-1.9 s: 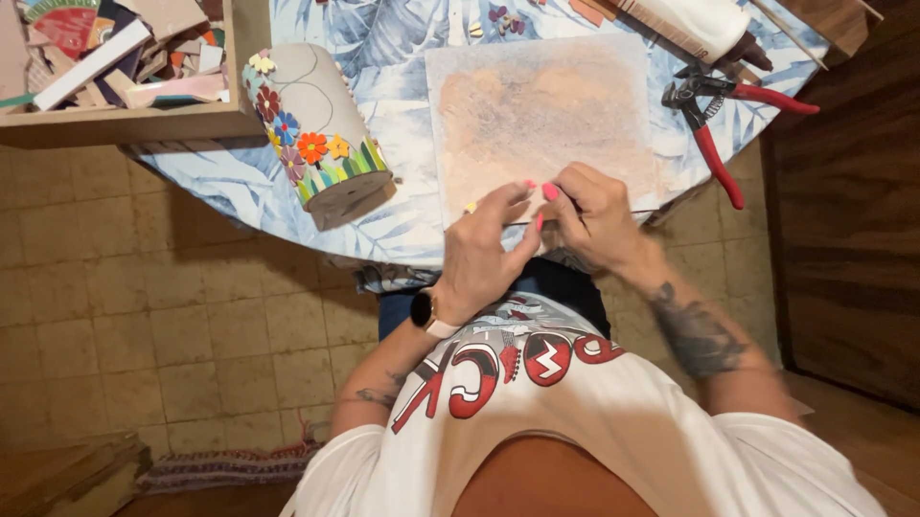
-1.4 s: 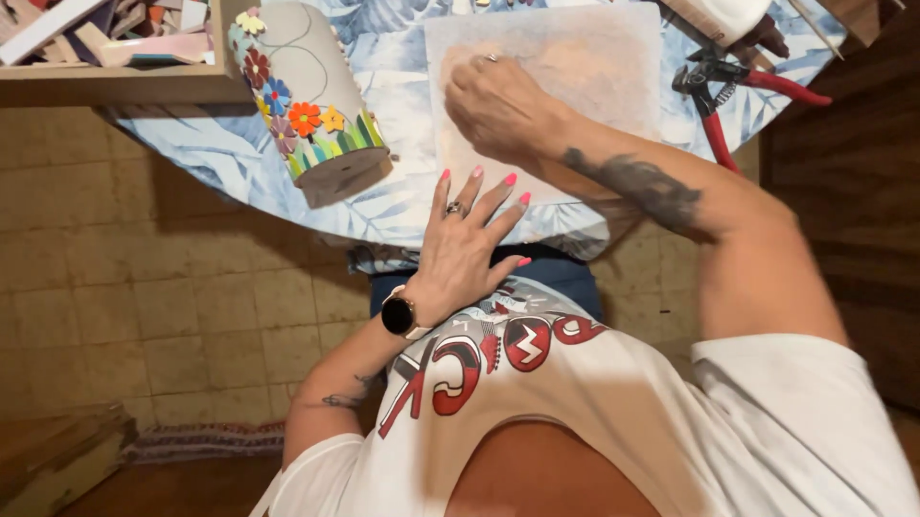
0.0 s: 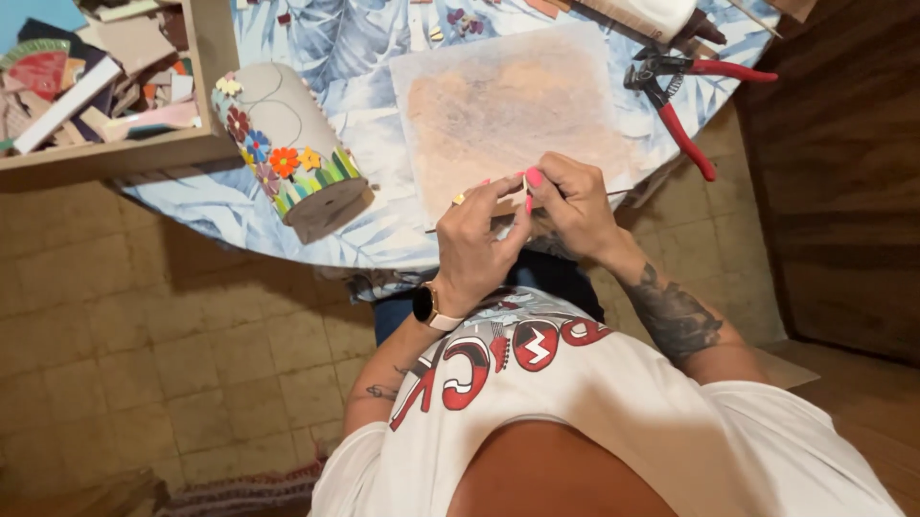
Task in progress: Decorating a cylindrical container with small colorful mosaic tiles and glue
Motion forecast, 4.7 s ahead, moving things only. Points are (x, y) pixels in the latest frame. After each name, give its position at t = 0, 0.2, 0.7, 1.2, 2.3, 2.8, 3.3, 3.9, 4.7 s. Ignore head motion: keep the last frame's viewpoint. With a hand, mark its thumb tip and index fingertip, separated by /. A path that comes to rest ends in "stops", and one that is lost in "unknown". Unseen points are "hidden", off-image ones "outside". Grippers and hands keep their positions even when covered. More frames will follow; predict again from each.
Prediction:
left hand: (524, 203)/(519, 180) (520, 200)/(518, 183) (518, 196)/(520, 182) (520, 203)/(520, 183) (520, 266)/(515, 208) (514, 260)/(513, 202) (511, 261)/(516, 201) (524, 220)/(509, 170) (504, 195)/(504, 169)
right hand: (530, 174)/(539, 198) (531, 174)/(539, 200) (524, 179)/(538, 211) (529, 186)/(534, 215) (445, 124)/(464, 131) (427, 108)/(432, 104) (436, 122)/(445, 116) (554, 173)/(564, 176) (516, 177)/(527, 198)

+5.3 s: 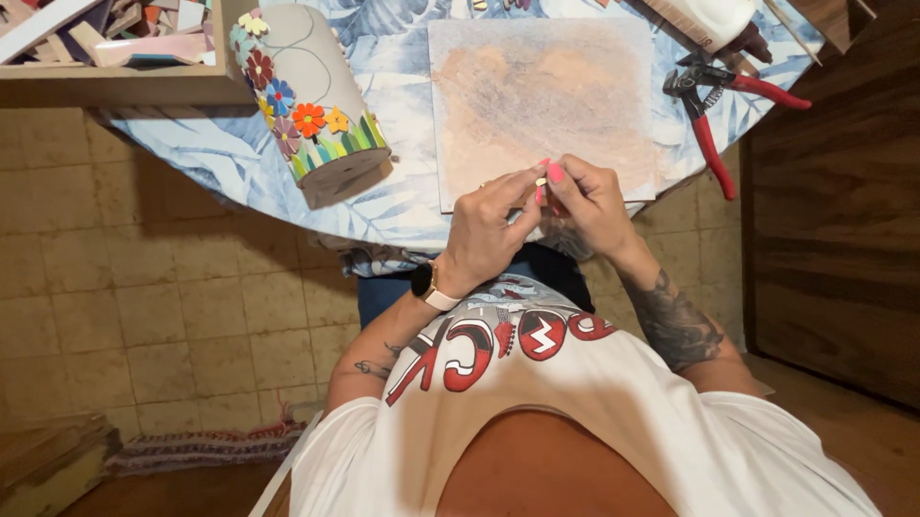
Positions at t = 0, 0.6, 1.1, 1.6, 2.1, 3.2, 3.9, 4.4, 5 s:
small cream petal tile: (540, 182) hidden hidden (546, 169) (522, 180) hidden (525, 184) hidden hidden
left hand: (537, 193)/(548, 167) (507, 210)/(514, 181) (507, 237)/(508, 193) (526, 196)/(525, 159) (516, 196)/(515, 179) (520, 225)/(508, 181) (521, 198)/(518, 187) (519, 212)/(510, 181) (528, 196)/(520, 151)
right hand: (551, 171)/(551, 207) (543, 182)/(557, 192) (473, 105)/(492, 108) (555, 176)/(562, 179) (533, 176)/(541, 198) (574, 182)/(580, 173) (536, 178)/(541, 195) (538, 151)/(554, 154) (547, 170)/(552, 180)

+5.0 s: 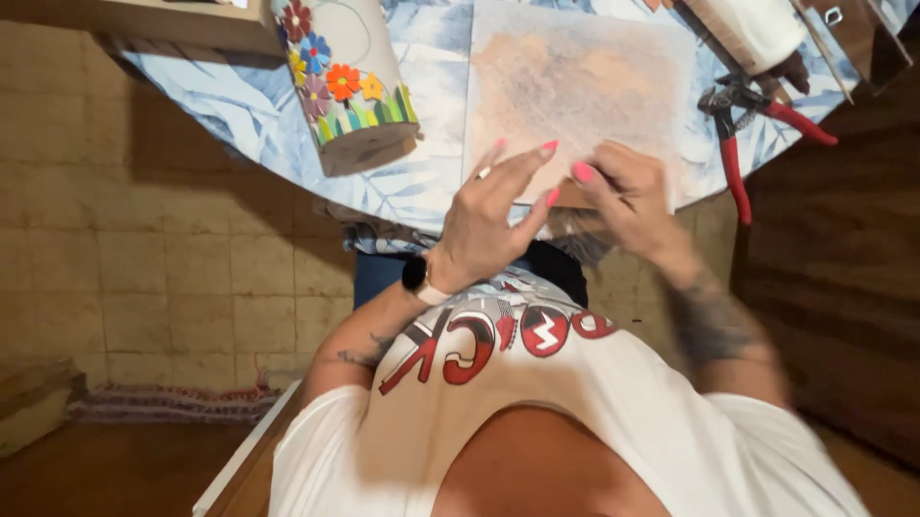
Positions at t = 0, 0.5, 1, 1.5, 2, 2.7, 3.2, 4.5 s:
white glue bottle with dark nozzle: (749, 26) (749, 26) (749, 26) outside (855, 82) (850, 124) (867, 129) outside
small cream petal tile: hidden (541, 170) (560, 195) hidden hidden (590, 166) (592, 174) (489, 107)
left hand: (554, 198)/(555, 152) (548, 184)/(554, 157) (565, 207)/(561, 197) (563, 167)/(563, 160) (597, 173)/(549, 178) (601, 181)/(549, 184) (571, 166)/(546, 189) (471, 107)/(511, 105)
right hand: (576, 175)/(578, 185) (551, 165)/(540, 191) (572, 204)/(577, 199) (722, 47)/(773, 9) (799, 145)/(864, 42) (779, 174)/(898, 106) (786, 172)/(900, 111) (526, 109)/(540, 73)

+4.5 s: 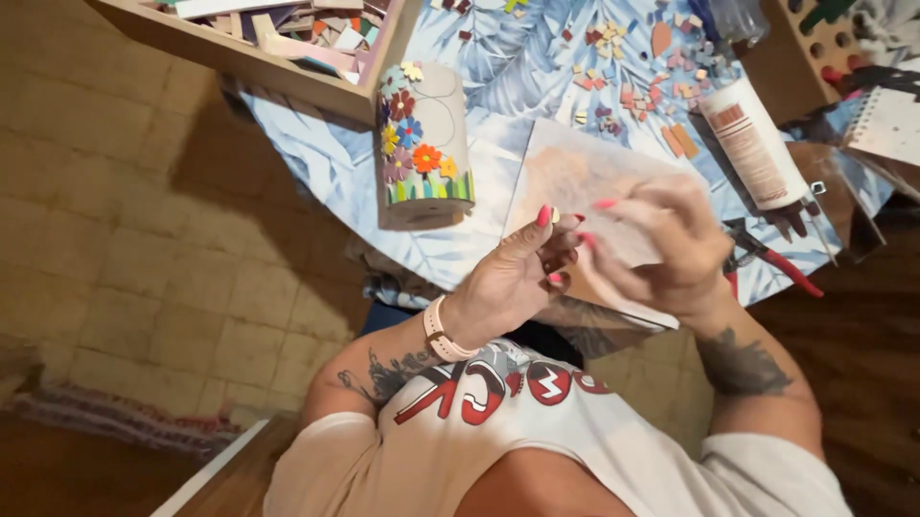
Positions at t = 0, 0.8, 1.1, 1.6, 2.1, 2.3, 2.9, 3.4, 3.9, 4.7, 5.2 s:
small cream petal tile: (555, 215) (499, 200) (492, 192) (443, 87) (512, 140) (512, 140) (507, 135) (441, 74) (434, 67) stops
left hand: (545, 213)/(576, 219) (486, 196)/(508, 219) (469, 203)/(502, 215) (373, 193)/(437, 182) (324, 144)/(351, 122) (326, 157)/(349, 134) (329, 177)/(351, 148) (341, 146)/(361, 123) (343, 139)/(365, 125) (347, 133)/(367, 123) (348, 132)/(367, 125)
right hand: (596, 227)/(616, 204) (495, 190)/(494, 177) (482, 176)/(475, 169) (438, 82)/(444, 73) (552, 77)/(550, 66) (518, 150)/(536, 135) (511, 137)/(517, 130) (446, 78)/(452, 65) (437, 74)/(446, 64) (432, 64)/(439, 53) (431, 63)/(436, 50)

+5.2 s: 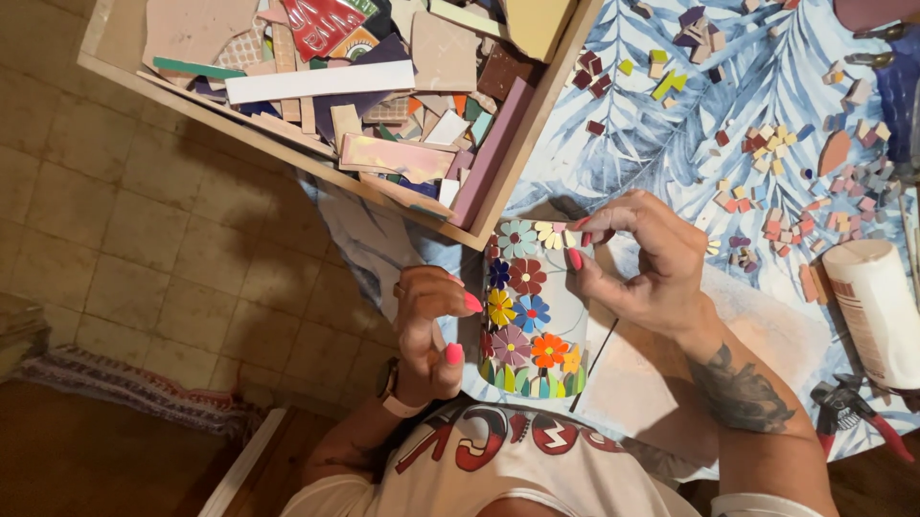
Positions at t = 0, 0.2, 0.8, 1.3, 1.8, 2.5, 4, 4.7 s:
left hand: (456, 356)/(471, 313) (456, 357)/(471, 313) (454, 356)/(469, 313) (453, 354)/(468, 312) (455, 358)/(470, 316) outside outside outside
right hand: (570, 246)/(581, 231) (569, 244)/(579, 235) (567, 245)/(577, 235) (567, 244)/(579, 236) (614, 273)/(627, 236) outside (731, 278)/(748, 271) (734, 262)/(741, 265)

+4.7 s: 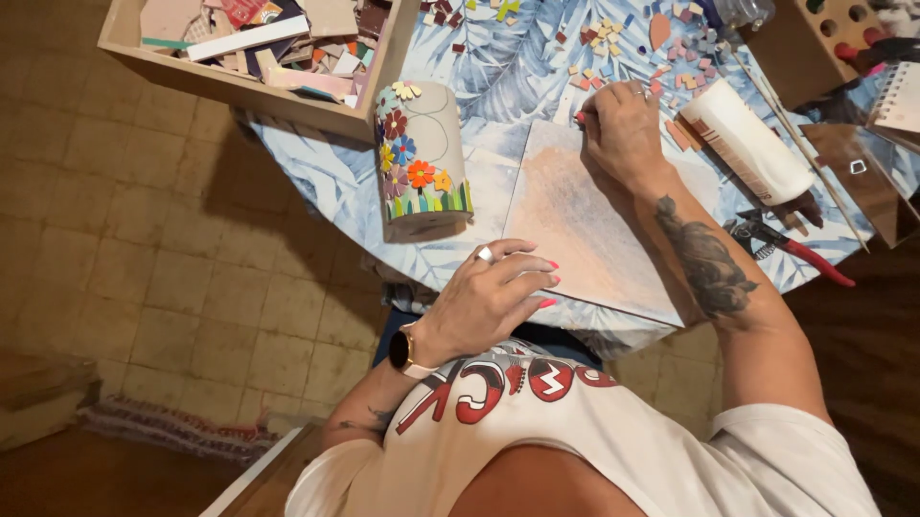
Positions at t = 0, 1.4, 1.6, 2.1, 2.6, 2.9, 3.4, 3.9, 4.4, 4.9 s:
small cream petal tile: (581, 115) (589, 280) (588, 285) hidden hidden hidden hidden hidden hidden (583, 270)
left hand: (544, 294)/(553, 280) (589, 309)/(593, 295) (596, 310)/(597, 297) (574, 357)/(584, 301) (571, 356)/(587, 295) (572, 348)/(588, 288) (567, 354)/(586, 295) (567, 356)/(587, 293) (577, 354)/(591, 293) (581, 294)/(586, 266)
right hand: (588, 112)/(594, 112) (600, 279)/(597, 310) (588, 285)/(597, 309) (611, 278)/(625, 277) (618, 283)/(625, 281) (556, 199)/(568, 202) (588, 251)/(598, 253) (623, 285)/(633, 287) (682, 308)/(674, 299) (594, 262)/(590, 290)

